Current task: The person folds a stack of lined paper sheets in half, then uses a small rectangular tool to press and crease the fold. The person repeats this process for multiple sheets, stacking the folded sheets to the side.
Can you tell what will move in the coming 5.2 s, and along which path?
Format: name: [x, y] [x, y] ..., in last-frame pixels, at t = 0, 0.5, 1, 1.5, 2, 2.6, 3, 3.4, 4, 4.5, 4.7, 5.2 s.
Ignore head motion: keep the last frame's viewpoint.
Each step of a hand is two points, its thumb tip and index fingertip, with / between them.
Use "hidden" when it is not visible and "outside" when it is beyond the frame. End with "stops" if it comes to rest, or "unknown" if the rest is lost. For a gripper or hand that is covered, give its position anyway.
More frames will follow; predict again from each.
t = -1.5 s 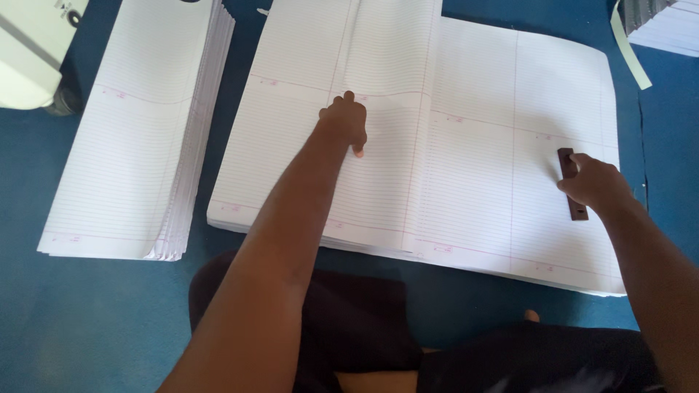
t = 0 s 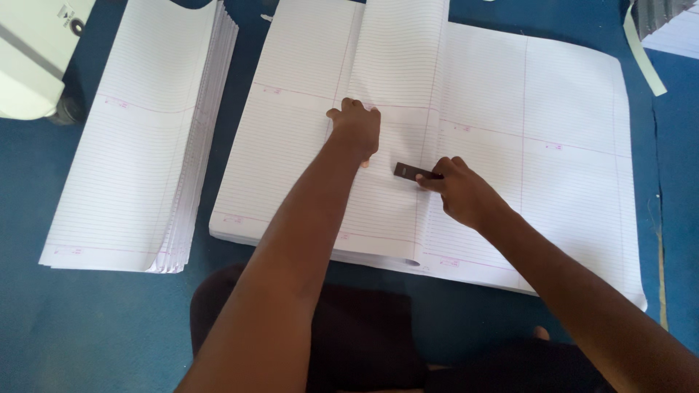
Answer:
small dark brown rectangular creasing tool: [421, 175] [428, 131] [430, 89] [434, 52] [442, 27] [444, 29] [439, 52] [434, 89] [426, 138] [413, 185] [411, 203] [407, 244]
left hand: [363, 162]/[368, 114] [362, 163]/[390, 109] [363, 164]/[389, 111] [361, 164]/[389, 110] [361, 166]/[388, 112] [362, 167]/[389, 112] [363, 166]/[390, 111] [365, 166]/[376, 114] [363, 165]/[375, 118] [359, 149]/[362, 135] [356, 154]/[360, 144] [360, 153]/[362, 150]
right hand: [444, 192]/[417, 178] [443, 146]/[423, 136] [441, 102]/[427, 94] [449, 69]/[431, 55] [452, 45]/[438, 28] [456, 47]/[443, 23] [458, 70]/[437, 47] [454, 104]/[431, 83] [450, 152]/[424, 134] [440, 199]/[414, 180] [438, 220]/[411, 200] [432, 260]/[405, 237]

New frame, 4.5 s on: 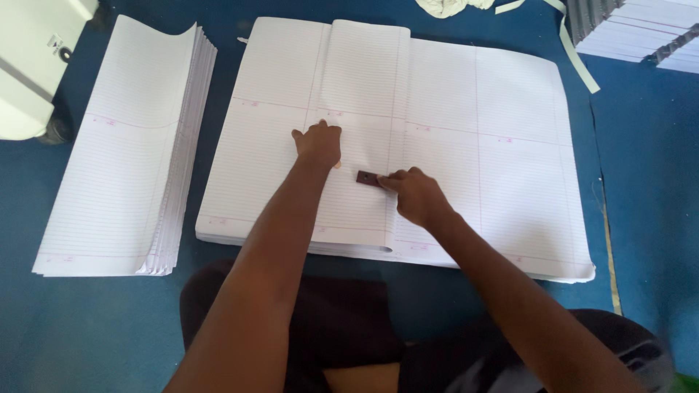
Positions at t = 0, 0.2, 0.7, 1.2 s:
small dark brown rectangular creasing tool: [380, 181] [378, 197] [376, 233] [376, 247]
left hand: [331, 153]/[333, 140] [328, 157]/[331, 149] [332, 156]/[333, 153] [337, 171]/[335, 168]
right hand: [404, 192]/[380, 177] [403, 210]/[378, 194] [399, 246]/[374, 227] [401, 261]/[374, 244]

